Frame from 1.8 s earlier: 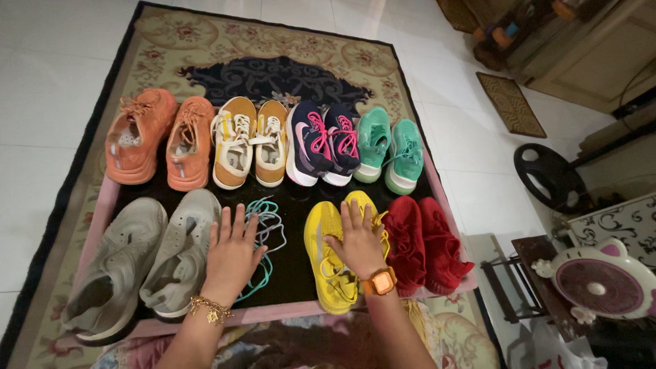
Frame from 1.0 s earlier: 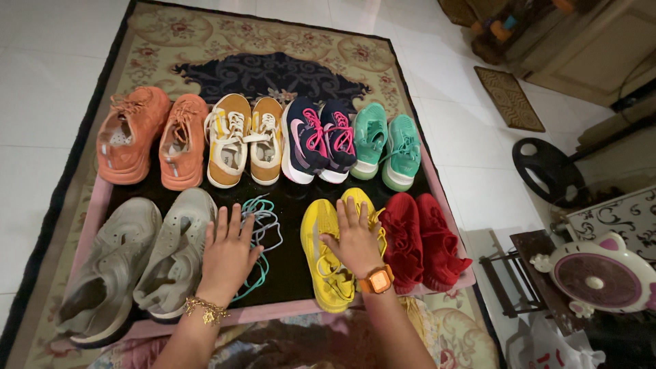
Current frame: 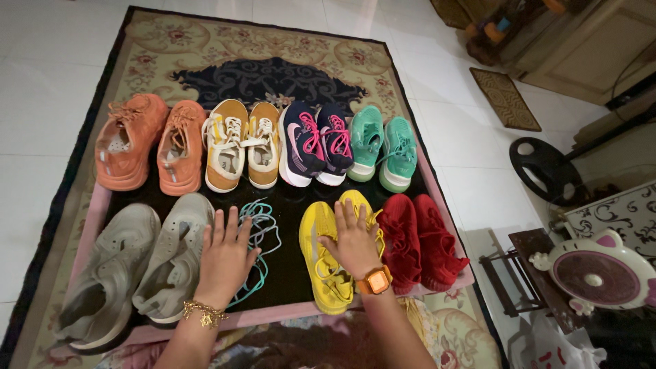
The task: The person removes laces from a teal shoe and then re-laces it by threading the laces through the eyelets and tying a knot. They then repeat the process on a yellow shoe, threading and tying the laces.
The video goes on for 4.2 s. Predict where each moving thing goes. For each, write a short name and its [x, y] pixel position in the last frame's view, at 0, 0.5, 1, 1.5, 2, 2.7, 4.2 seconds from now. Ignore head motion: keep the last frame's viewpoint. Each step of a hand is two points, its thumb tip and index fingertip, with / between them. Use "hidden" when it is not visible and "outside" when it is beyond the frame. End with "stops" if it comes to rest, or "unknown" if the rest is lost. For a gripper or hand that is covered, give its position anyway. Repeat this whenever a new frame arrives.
teal sneaker without lace: [365, 142] [365, 142] [363, 140] [384, 128] [234, 265] [234, 257] [268, 270]
teal sneaker with lace: [399, 154] [399, 154] [396, 139] [414, 141] [286, 262] [281, 271] [309, 272]
pair of red sneakers: [420, 244] [420, 244] [420, 244] [420, 244] [420, 244] [400, 212] [385, 155]
teal shoelace: [400, 152] hidden hidden hidden [282, 259] [274, 270] [311, 264]
left hand: [257, 249]/[247, 219] [256, 249]/[247, 218] [254, 250]/[247, 216] [248, 236]/[241, 210] [244, 270]/[220, 220] [261, 273]/[228, 224] [265, 272]/[265, 235]
right hand: [319, 239]/[339, 202] [377, 173]/[394, 143] [357, 163]/[378, 146] [395, 168]/[418, 155] [253, 328]/[250, 311] [411, 207]/[408, 198] [301, 328]/[311, 296]

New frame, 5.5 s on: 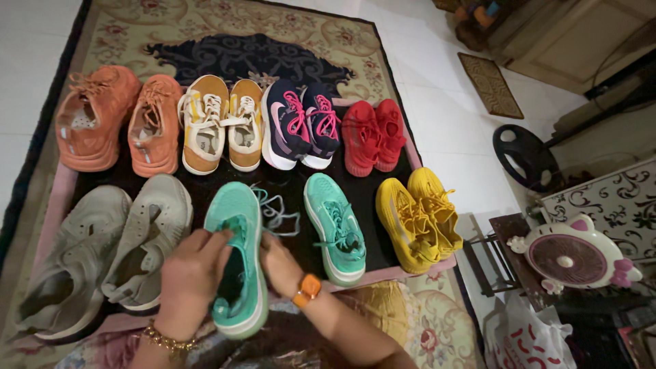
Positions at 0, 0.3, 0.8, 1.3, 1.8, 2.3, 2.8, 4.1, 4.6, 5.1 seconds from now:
teal sneaker without lace: [238, 256] [245, 257] [314, 251] [368, 212] [356, 231] stops
teal sneaker with lace: [335, 228] [333, 222] [359, 228] [333, 215] [275, 271] [272, 274] [278, 278] [288, 296] [287, 295] [276, 277]
teal shoelace: [338, 225] [339, 217] [322, 232] [303, 250] [281, 272] [283, 266] [285, 261] [291, 271] [287, 260] [278, 254]
left hand: [229, 249]/[229, 236] [247, 253]/[248, 240] [314, 243]/[319, 235] [319, 233]/[323, 218] [240, 258]/[238, 247] [288, 285]/[288, 265] [270, 276]/[283, 262] [294, 281]/[292, 265] [277, 265]/[282, 248] [270, 263]/[263, 237]
right hand: [255, 253]/[246, 237] [325, 245]/[326, 225] [373, 257]/[383, 253] [358, 282]/[366, 269] [335, 284]/[324, 285] [308, 293]/[304, 269] [313, 265]/[315, 263] [315, 262]/[303, 268] [316, 248]/[307, 252] [308, 244]/[305, 234]

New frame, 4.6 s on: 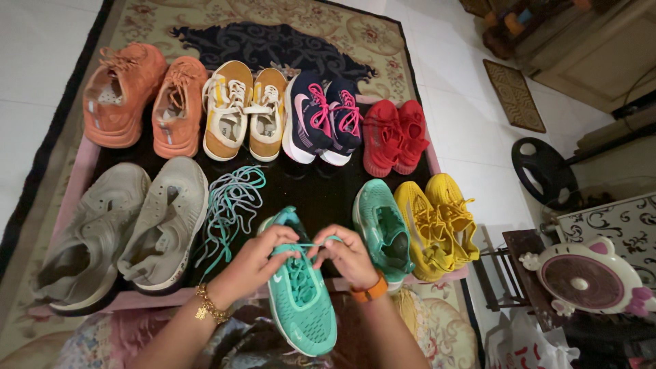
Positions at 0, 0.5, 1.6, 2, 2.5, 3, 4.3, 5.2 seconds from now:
teal sneaker with lace: [298, 284] [289, 265] [277, 270] stops
teal shoelace: [302, 249] [294, 242] [281, 242] [291, 243] [293, 251] [287, 259] [296, 252] [278, 258]
left hand: [290, 253]/[296, 237] [283, 250]/[278, 224] [241, 245]/[248, 236] [248, 245]/[269, 225] [282, 267]/[279, 250] [285, 267]/[287, 251] [275, 260]/[278, 255] [251, 270]/[269, 273]
right hand: [329, 239]/[320, 242] [321, 235]/[318, 224] [341, 239]/[339, 226] [330, 247]/[327, 241] [325, 240]/[320, 237] [306, 257]/[299, 245] [394, 210]/[390, 208] [285, 263]/[288, 246]

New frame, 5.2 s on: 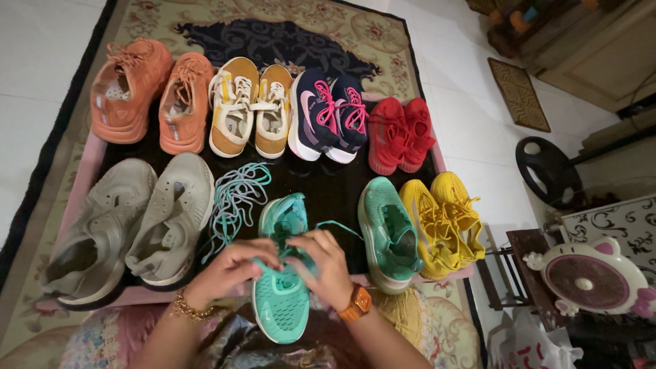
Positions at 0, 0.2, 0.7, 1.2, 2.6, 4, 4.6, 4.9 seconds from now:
teal shoelace: [284, 256] [284, 250] [283, 243] [282, 239] [289, 252] [281, 252] [274, 250] [289, 249]
left hand: [258, 267]/[275, 271] [222, 256]/[260, 277] [239, 243]/[235, 247] [109, 193]/[120, 192] [285, 267]/[266, 265] [250, 265]/[259, 267] [252, 246]/[239, 239] [294, 261]/[290, 248]
right hand: [291, 261]/[294, 244] [296, 251]/[302, 243] [339, 230]/[339, 224] [418, 215]/[419, 198] [298, 253]/[301, 244] stops

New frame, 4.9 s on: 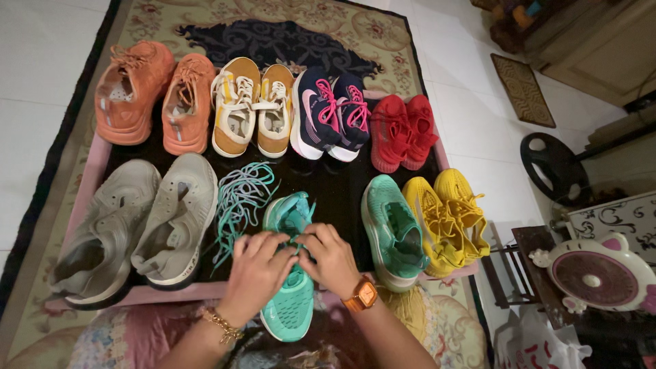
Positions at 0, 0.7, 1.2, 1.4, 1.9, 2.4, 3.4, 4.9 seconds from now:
teal shoelace: [290, 247] [272, 250] [289, 251] [289, 243] [288, 242] [293, 254] [292, 252] [299, 251]
left hand: [295, 260]/[291, 246] [220, 249]/[222, 252] [283, 277]/[284, 254] [282, 274]/[279, 255] [286, 270]/[275, 257] [287, 271]/[285, 234] [284, 259]/[281, 244] [282, 256]/[277, 246]
right hand: [302, 250]/[300, 239] [302, 250]/[300, 241] [301, 255]/[295, 249] [301, 254]/[294, 247] [300, 255]/[294, 248] [304, 260]/[311, 254] [304, 248]/[307, 247] [331, 240]/[327, 220]

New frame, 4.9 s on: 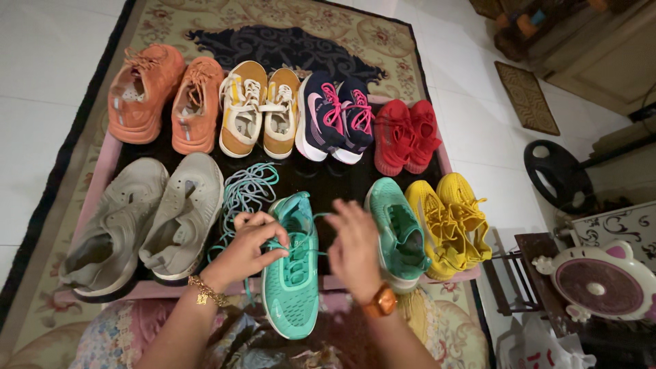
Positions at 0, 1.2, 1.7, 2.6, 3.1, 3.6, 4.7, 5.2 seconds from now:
teal shoelace: [303, 252] [315, 243] [318, 258] [295, 265] [296, 257] [296, 261] [293, 263] [288, 265]
left hand: [286, 257]/[282, 246] [287, 256]/[282, 248] [285, 255]/[279, 247] [285, 273]/[289, 256] [280, 264]/[281, 256] [281, 265]/[296, 261] [284, 269]/[270, 258] [271, 279]/[266, 282]
right hand: [335, 242]/[331, 222] [370, 225]/[368, 220] [372, 218]/[374, 208] [305, 262]/[298, 250] [324, 244]/[312, 237] [326, 236]/[317, 230] [313, 248]/[313, 230] [315, 247]/[316, 233]

